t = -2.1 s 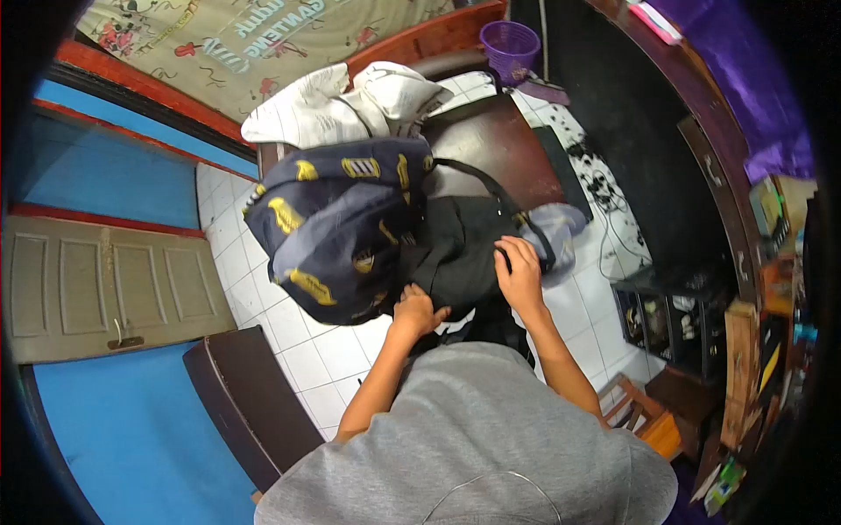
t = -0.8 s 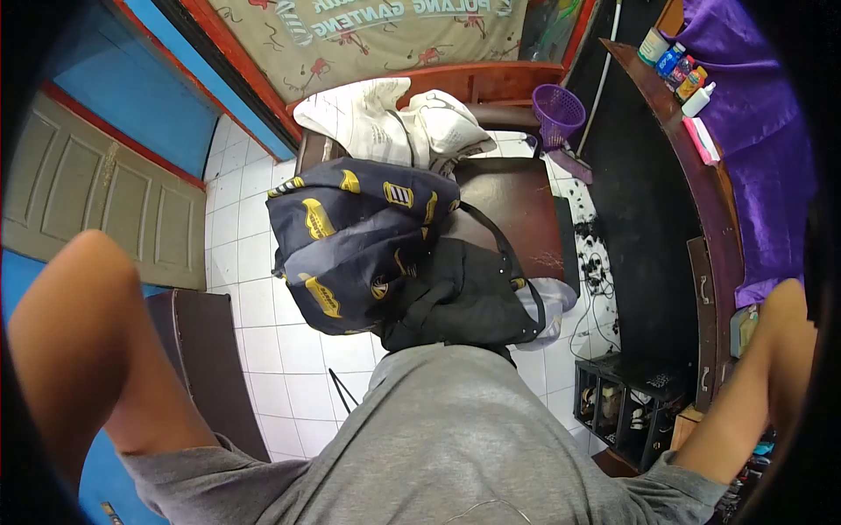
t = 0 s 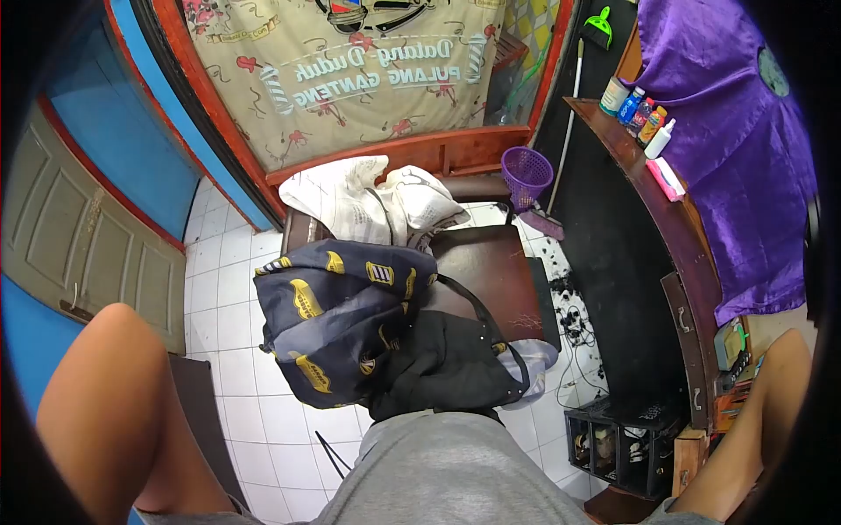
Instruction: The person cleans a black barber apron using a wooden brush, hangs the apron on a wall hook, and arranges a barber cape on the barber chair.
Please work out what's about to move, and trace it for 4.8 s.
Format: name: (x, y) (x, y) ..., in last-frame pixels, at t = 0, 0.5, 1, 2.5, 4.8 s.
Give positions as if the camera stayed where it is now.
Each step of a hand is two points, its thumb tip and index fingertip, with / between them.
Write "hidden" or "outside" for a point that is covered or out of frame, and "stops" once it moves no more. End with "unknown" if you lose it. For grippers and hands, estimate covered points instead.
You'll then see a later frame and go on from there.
dark barber cape with gold print: (339, 315) (339, 315) (339, 315) (339, 315) (422, 284)
white printed cape: (371, 201) (371, 201) (371, 201) (453, 263) hidden

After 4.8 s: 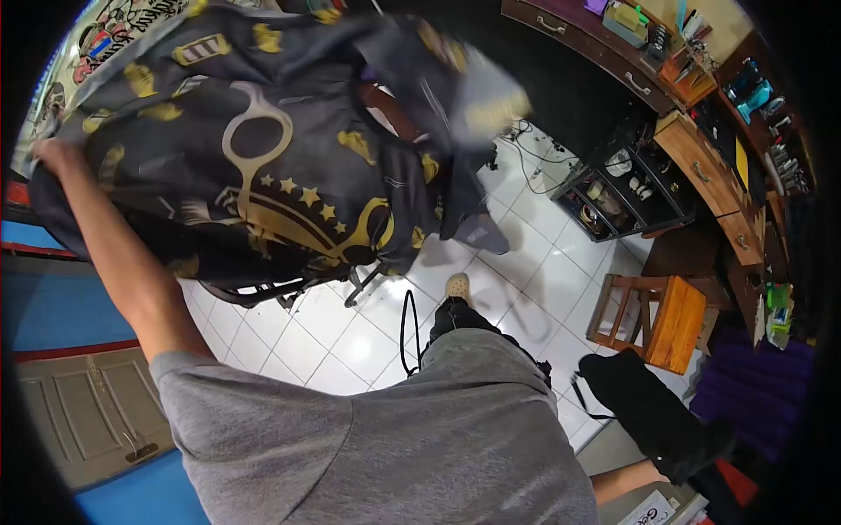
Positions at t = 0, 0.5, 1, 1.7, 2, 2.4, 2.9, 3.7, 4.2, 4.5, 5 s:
black barber apron: hidden hidden (610, 352) (582, 260) (582, 273) (568, 291) (563, 288) (577, 196) (554, 248) (552, 249) (546, 267)
dark barber cape with gold print: (269, 157) (373, 189) (425, 205) (425, 205) (425, 205) (399, 211) (392, 222) (368, 119) (368, 128) (351, 131) (351, 131)
left hand: (95, 123)/(89, 130) (334, 160)/(324, 139) (591, 303)/(604, 286) (656, 240)/(643, 226) (561, 246)/(522, 237) (387, 253)/(375, 260) (340, 298)/(342, 284) (101, 79)/(102, 75) (339, 216)/(335, 233) (426, 211)/(403, 181) (616, 235)/(612, 230)

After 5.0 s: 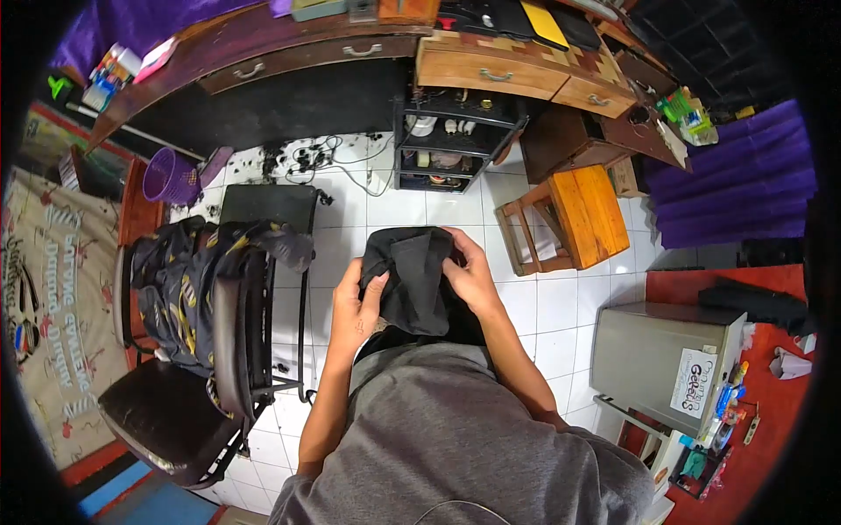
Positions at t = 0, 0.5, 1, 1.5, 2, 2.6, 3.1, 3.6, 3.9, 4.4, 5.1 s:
black barber apron: (410, 276) (466, 165) (468, 136) (462, 193) (418, 285) (492, 361) (599, 379) (617, 407) (617, 409) (598, 414) (502, 392)
wooden brush: hidden hidden (527, 124) (514, 215) (521, 295) (558, 374) (606, 420) (623, 433) (621, 455) (605, 457) (574, 411)
left hand: (384, 276)/(379, 271) (454, 193)/(442, 177) (463, 158)/(449, 155) (464, 223)/(448, 197) (344, 267)/(376, 248) (434, 365)/(412, 354) (584, 413)/(583, 404) (522, 390)/(526, 379) (558, 403)/(564, 373) (564, 405)/(565, 403) (508, 396)/(497, 381)
right hand: (446, 259)/(440, 232) (519, 140)/(521, 135) (541, 117)/(542, 118) (482, 183)/(473, 193) (509, 247)/(503, 216) (553, 343)/(550, 331) (614, 385)/(608, 384) (664, 402)/(661, 400) (659, 427)/(656, 434) (627, 426)/(620, 424) (600, 409)/(597, 394)

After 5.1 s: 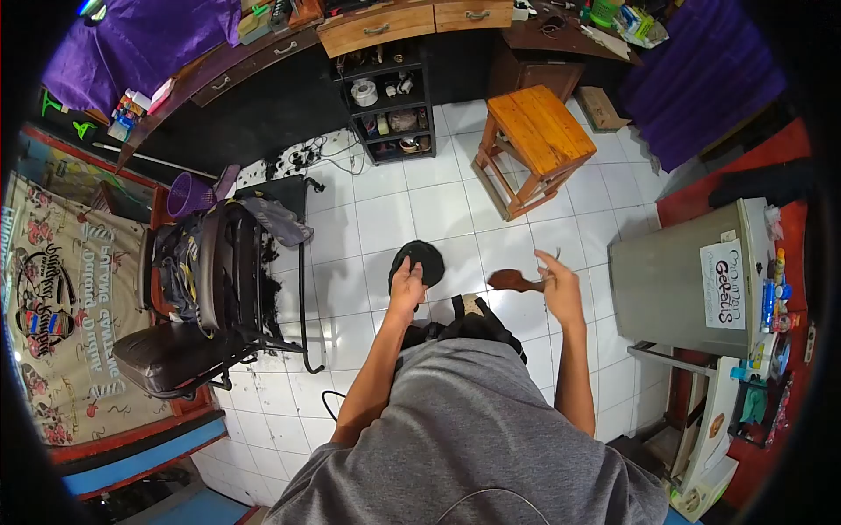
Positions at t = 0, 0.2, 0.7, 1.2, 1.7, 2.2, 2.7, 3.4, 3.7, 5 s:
black barber apron: (418, 262) (411, 260) (427, 244) (430, 305) (399, 320) (371, 281) (348, 255) (419, 241) (440, 240) (427, 246)
wooden brush: (515, 281) (491, 300) (451, 236) (414, 246) (389, 254) (559, 188) (460, 214) (487, 104) (521, 125) (582, 195)
left hand: (420, 262)/(415, 255) (405, 255)/(407, 246) (425, 258)/(430, 250) (423, 301)/(435, 292) (401, 299)/(417, 295) (291, 288)/(302, 284) (294, 284)/(303, 268) (312, 288)/(283, 271) (341, 277)/(342, 264) (325, 250)/(325, 236)
right hand: (553, 277)/(539, 253) (522, 298)/(516, 289) (469, 297)/(464, 271) (443, 301)/(439, 288) (417, 312)/(413, 304) (528, 244)/(527, 233) (464, 278)/(459, 269) (470, 179)/(463, 159) (491, 194)/(495, 191) (527, 249)/(544, 248)

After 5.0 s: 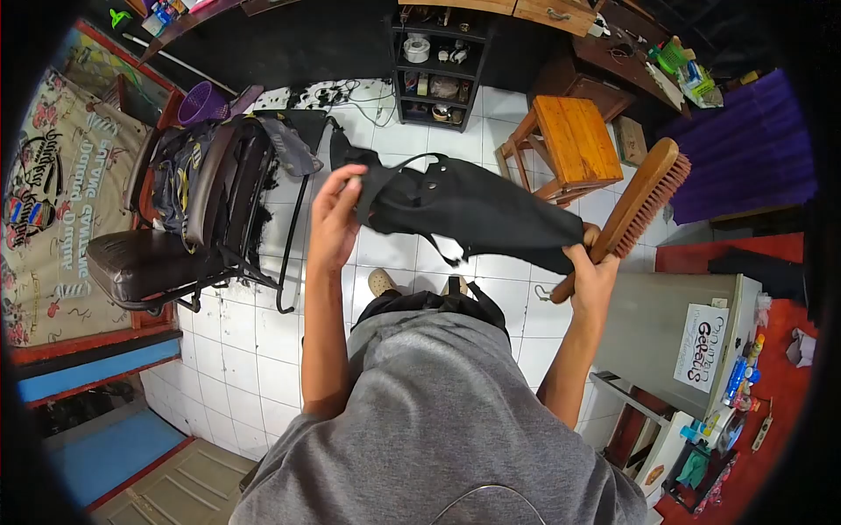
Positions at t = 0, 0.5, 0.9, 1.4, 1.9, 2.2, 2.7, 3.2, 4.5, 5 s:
black barber apron: (473, 210) (422, 226) (406, 272) (420, 217) (401, 249) (406, 263) (377, 285) (436, 299) (331, 357) (321, 338)
wooden brush: (633, 213) (592, 202) (604, 257) (623, 297) (536, 255) (529, 239) (569, 249) (664, 286) (376, 305) (367, 299)
left hand: (359, 183)/(361, 168) (333, 195)/(330, 175) (325, 229)/(359, 203) (355, 239)/(371, 222) (354, 240)/(379, 226) (349, 242)/(372, 236) (322, 270)/(284, 238) (281, 292)/(279, 274) (244, 316)/(257, 294) (205, 312)/(191, 291)
right hand: (567, 245)/(584, 249) (551, 243)/(561, 227) (567, 317)/(572, 307) (591, 305)/(585, 287) (523, 298)/(506, 285) (512, 284)/(499, 269) (541, 282)/(537, 269) (652, 296)/(653, 309) (342, 319)/(360, 303) (337, 334)/(351, 332)

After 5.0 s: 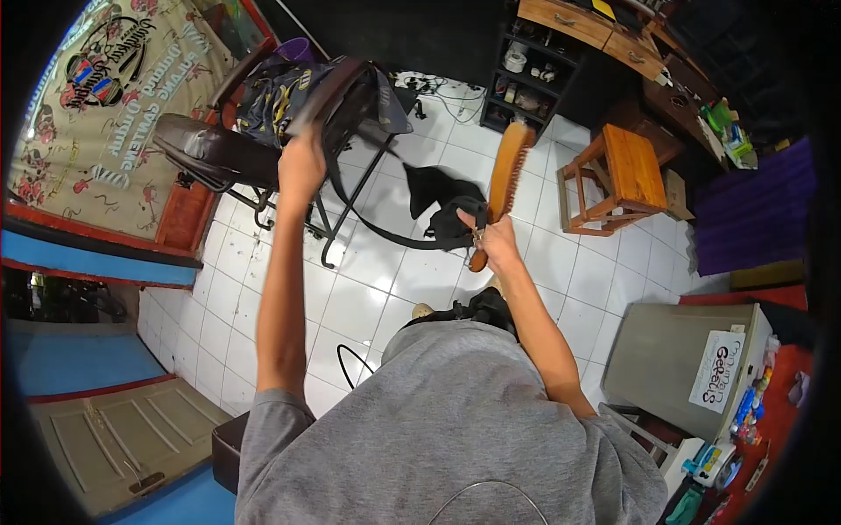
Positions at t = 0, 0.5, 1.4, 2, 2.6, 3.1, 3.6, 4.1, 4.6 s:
black barber apron: (447, 213) (493, 247) (596, 167) (607, 174) (605, 138) (587, 152) (583, 137) (594, 179) (550, 164)
wooden brush: (505, 184) (552, 159) (643, 110) (648, 198) (594, 108) (572, 198) (549, 216) (556, 151) (561, 231)
left hand: (327, 160)/(319, 138) (492, 218)/(488, 215) (560, 178)/(560, 154) (596, 125)/(602, 144) (590, 111)/(587, 126) (568, 105)/(557, 115) (578, 84)/(550, 63) (574, 131)/(576, 143) (523, 106)/(515, 115)
right hand: (463, 213)/(476, 216) (515, 206)/(515, 192) (615, 135)/(609, 134) (639, 205)/(638, 208) (620, 153)/(602, 166) (574, 215)/(568, 224) (551, 234)/(553, 238) (580, 197)/(576, 200) (567, 248)/(559, 254)

